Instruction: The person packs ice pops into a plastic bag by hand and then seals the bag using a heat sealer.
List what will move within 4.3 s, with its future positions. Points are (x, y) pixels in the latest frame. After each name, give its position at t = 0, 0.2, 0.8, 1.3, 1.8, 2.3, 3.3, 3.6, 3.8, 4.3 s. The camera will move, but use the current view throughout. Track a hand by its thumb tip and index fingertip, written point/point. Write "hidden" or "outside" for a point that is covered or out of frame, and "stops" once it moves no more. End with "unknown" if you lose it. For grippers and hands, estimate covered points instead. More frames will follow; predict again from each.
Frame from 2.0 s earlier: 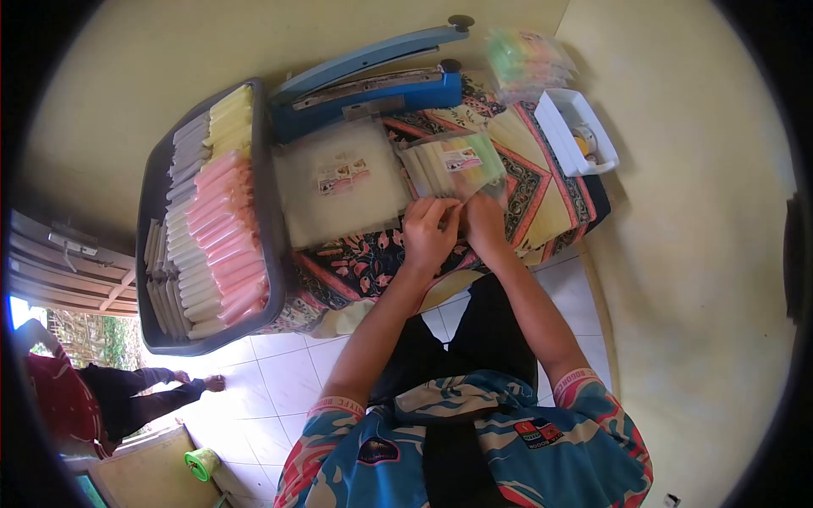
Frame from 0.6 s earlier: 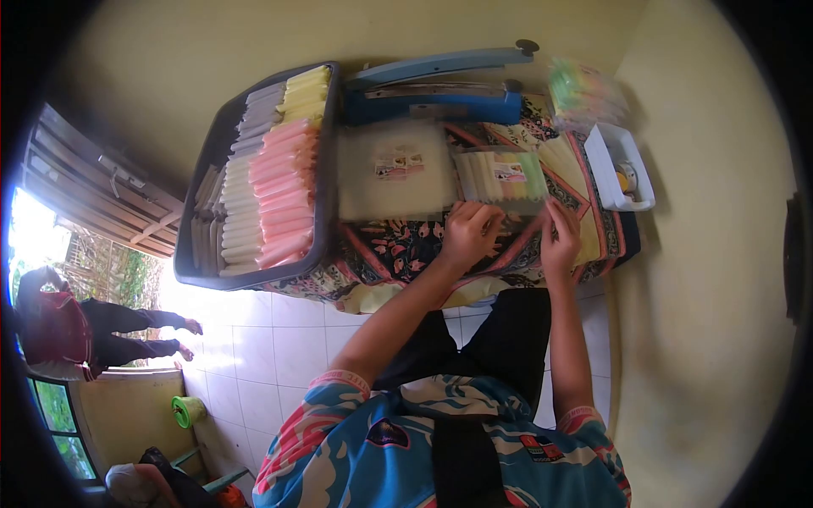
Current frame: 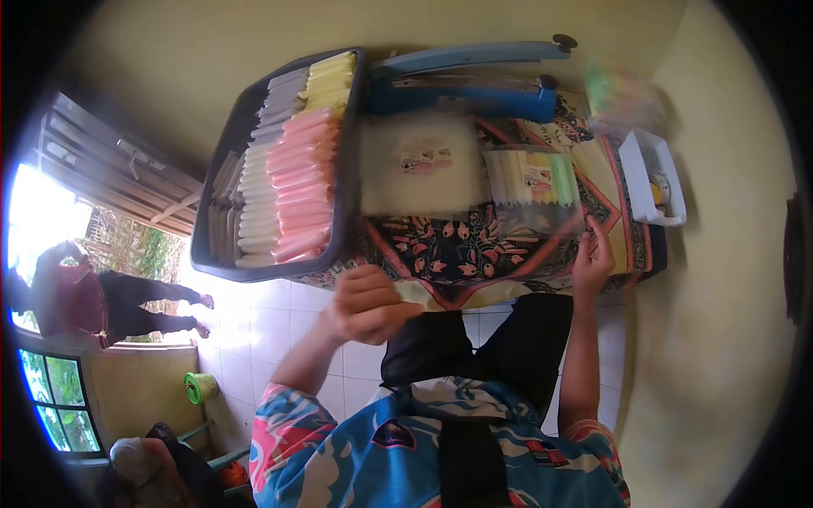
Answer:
clear labeled plastic bag of ice pops: (533, 185) (533, 185) (533, 186) (531, 186) (537, 186) (540, 188) (549, 191) stops
pink ice pop: hidden hidden (302, 243) (299, 239) (300, 238) (221, 241) (558, 277) (551, 271) (551, 270) (542, 242)
pink ice pop: hidden hidden (301, 251) (298, 249) (298, 249) (214, 248) (498, 233) (540, 230) (545, 226) (530, 239)
left hand: (399, 302)/(415, 306) (314, 261)/(326, 260) (294, 255)/(291, 232) (288, 253)/(289, 226) (284, 251)/(289, 230) (231, 238)/(229, 225) (510, 245)/(504, 238) (541, 240)/(545, 221) (537, 225)/(546, 218) (540, 225)/(542, 220)
right hand: (586, 236)/(591, 220) (586, 235)/(591, 222) (587, 235)/(591, 223) (586, 235)/(588, 224) (588, 236)/(588, 226) (590, 234)/(596, 228) (586, 287)/(587, 282) (570, 292)/(568, 289) (566, 294)/(565, 288) (541, 275)/(548, 261)

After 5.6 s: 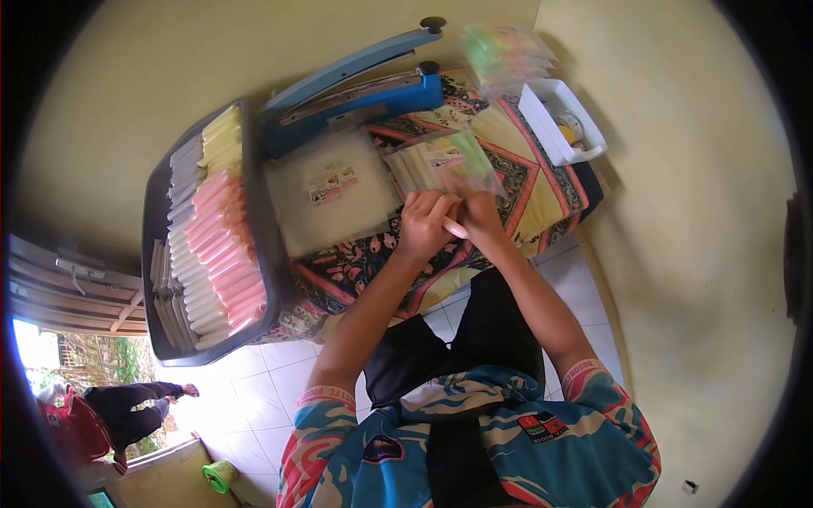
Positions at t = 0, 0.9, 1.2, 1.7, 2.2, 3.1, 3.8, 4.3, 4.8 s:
pink ice pop: (452, 227) (452, 227) (453, 228) (451, 227) (457, 231) (480, 216) (497, 226) (467, 227) (452, 181)
right hand: (453, 207)/(449, 192) (446, 200)/(446, 175) (446, 201)/(446, 182) (448, 203)/(447, 184) (459, 244)/(461, 224) (488, 236)/(496, 225) (523, 218)/(513, 209) (469, 244)/(468, 218) (464, 206)/(458, 175)

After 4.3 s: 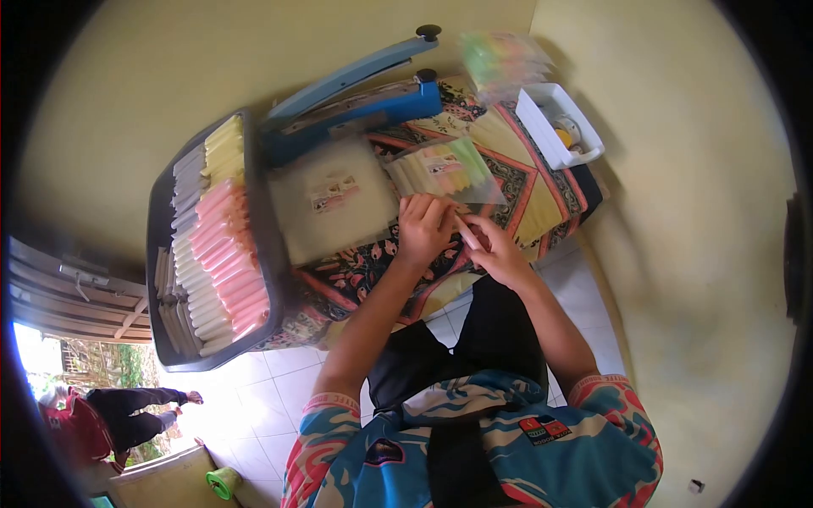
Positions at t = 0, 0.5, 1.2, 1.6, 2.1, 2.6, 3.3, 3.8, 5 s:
clear labeled plastic bag of ice pops: (445, 175) (442, 175) (440, 173) (439, 173) (438, 174) (427, 178) (431, 175) stops
pink ice pop: (466, 232) (450, 187) hidden hidden hidden hidden hidden hidden hidden
left hand: (450, 208)/(449, 206) (450, 206)/(452, 204) (450, 208)/(452, 206) (451, 209)/(452, 207) (452, 211)/(452, 209) (456, 215)/(451, 209) (349, 349)/(360, 348) (173, 211)/(172, 199) (207, 176)/(204, 159)
right hand: (469, 249)/(467, 224) (463, 212)/(456, 182) (453, 212)/(451, 170) (452, 204)/(446, 171) (460, 204)/(452, 175) (453, 198)/(449, 178) (455, 194)/(448, 174) (457, 189)/(450, 174) (465, 191)/(459, 185)

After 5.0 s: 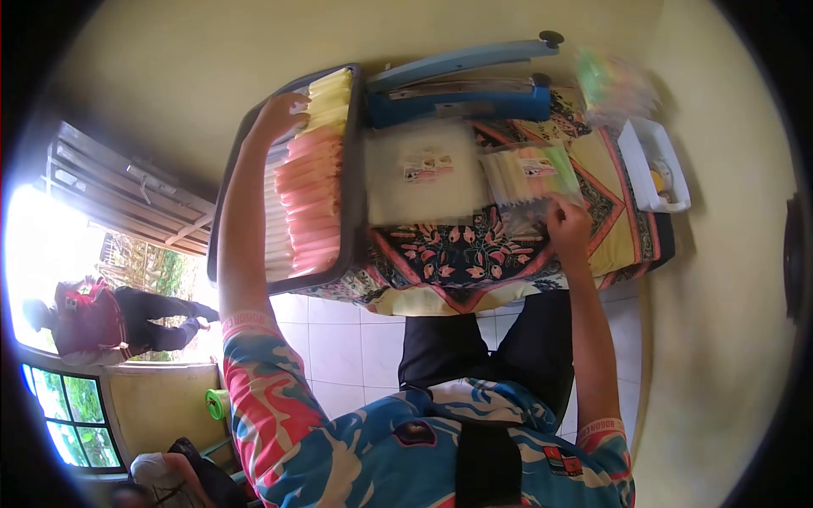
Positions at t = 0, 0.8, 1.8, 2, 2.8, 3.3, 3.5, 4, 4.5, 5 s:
yellow ice pop: hidden (329, 105) (333, 151) (495, 231) (554, 287) (571, 249) (571, 240) (559, 198) (552, 173) hidden
yellow ice pop: hidden (326, 113) (298, 142) (479, 220) (542, 288) (541, 214) (539, 228) (537, 236) (540, 240) (543, 240)
left hand: (306, 118)/(306, 101) (319, 119)/(318, 101) (325, 163)/(350, 153) (486, 243)/(499, 240) (535, 296)/(539, 284) (547, 230)/(531, 205) (529, 228)/(528, 219) (525, 230)/(529, 221) stops
right hand: (554, 203)/(551, 196) (554, 203)/(550, 196) (555, 206)/(552, 195) (561, 233)/(558, 222) (567, 298)/(568, 283) (574, 272)/(583, 265) (571, 262)/(581, 255) (559, 217)/(567, 208) (551, 208)/(551, 183) (543, 204)/(547, 182)

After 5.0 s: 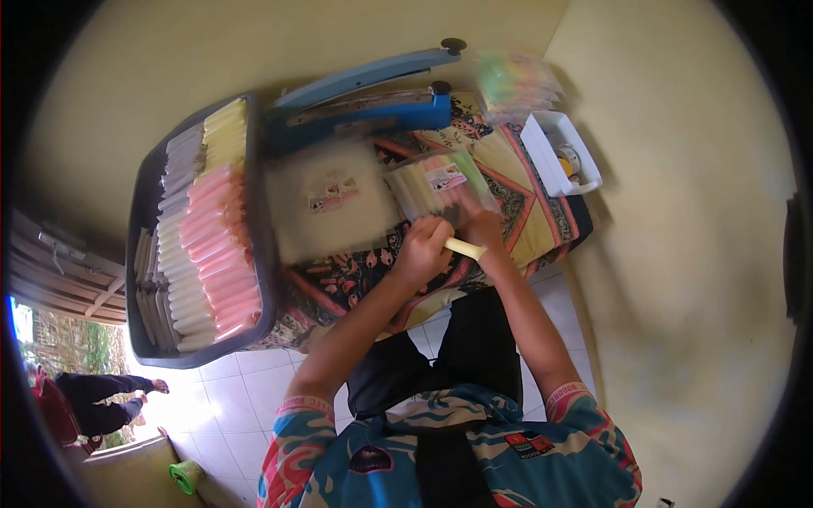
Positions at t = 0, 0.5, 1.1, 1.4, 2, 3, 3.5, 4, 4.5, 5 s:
clear labeled plastic bag of ice pops: (442, 187) (442, 188) (442, 183) (443, 185) (443, 185) (460, 188) (469, 188) (471, 188) (462, 186) (459, 187)
yellow ice pop: (464, 248) (463, 248) (461, 251) (463, 253) (462, 255) (501, 247) (522, 249) (487, 239) (470, 195) hidden
left hand: (443, 246)/(446, 235) (442, 247)/(446, 234) (444, 245)/(448, 236) (444, 246)/(448, 237) (447, 248)/(450, 237) (444, 232)/(449, 230) (457, 225)/(459, 220) (461, 216)/(464, 212) (458, 221)/(467, 218) (454, 227)/(464, 223)
right hand: (456, 211)/(456, 189) (486, 220)/(485, 210) (486, 201)/(479, 180) (484, 201)/(481, 179) (483, 196)/(471, 172) (512, 261)/(516, 246) (542, 242)/(537, 226) (483, 259)/(486, 231) (476, 222)/(477, 205) (483, 220)/(484, 197)

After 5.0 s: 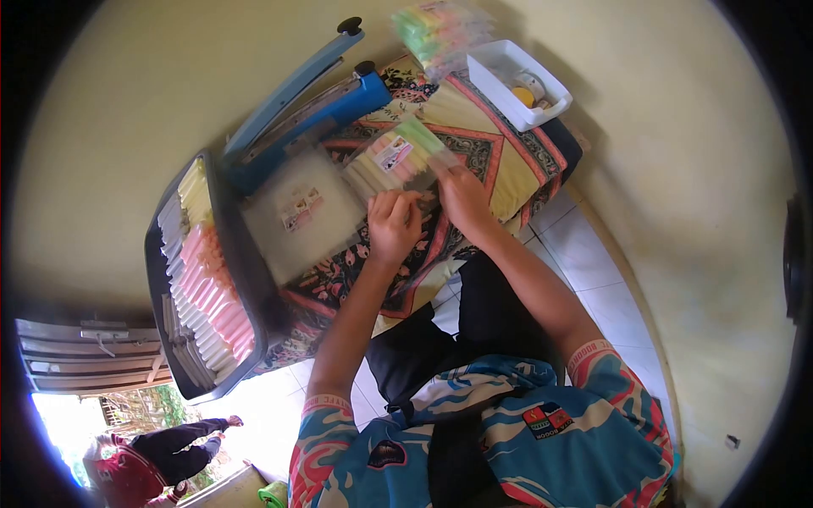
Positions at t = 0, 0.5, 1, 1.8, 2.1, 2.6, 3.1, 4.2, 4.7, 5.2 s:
left hand: (410, 203)/(415, 197) (411, 205)/(416, 199) (411, 207)/(416, 201) (417, 206)/(416, 189) (415, 213)/(417, 187) (400, 216)/(393, 190) (396, 202)/(381, 167) (369, 207)/(354, 178) (389, 219)/(372, 213) (394, 238)/(391, 234)
right hand: (444, 184)/(435, 160) (442, 178)/(438, 167) (437, 177)/(427, 156) (454, 189)/(442, 165) (452, 180)/(426, 163) (448, 180)/(432, 154) (425, 177)/(403, 146) (428, 163)/(417, 132) (458, 169)/(454, 150) (474, 176)/(470, 160)

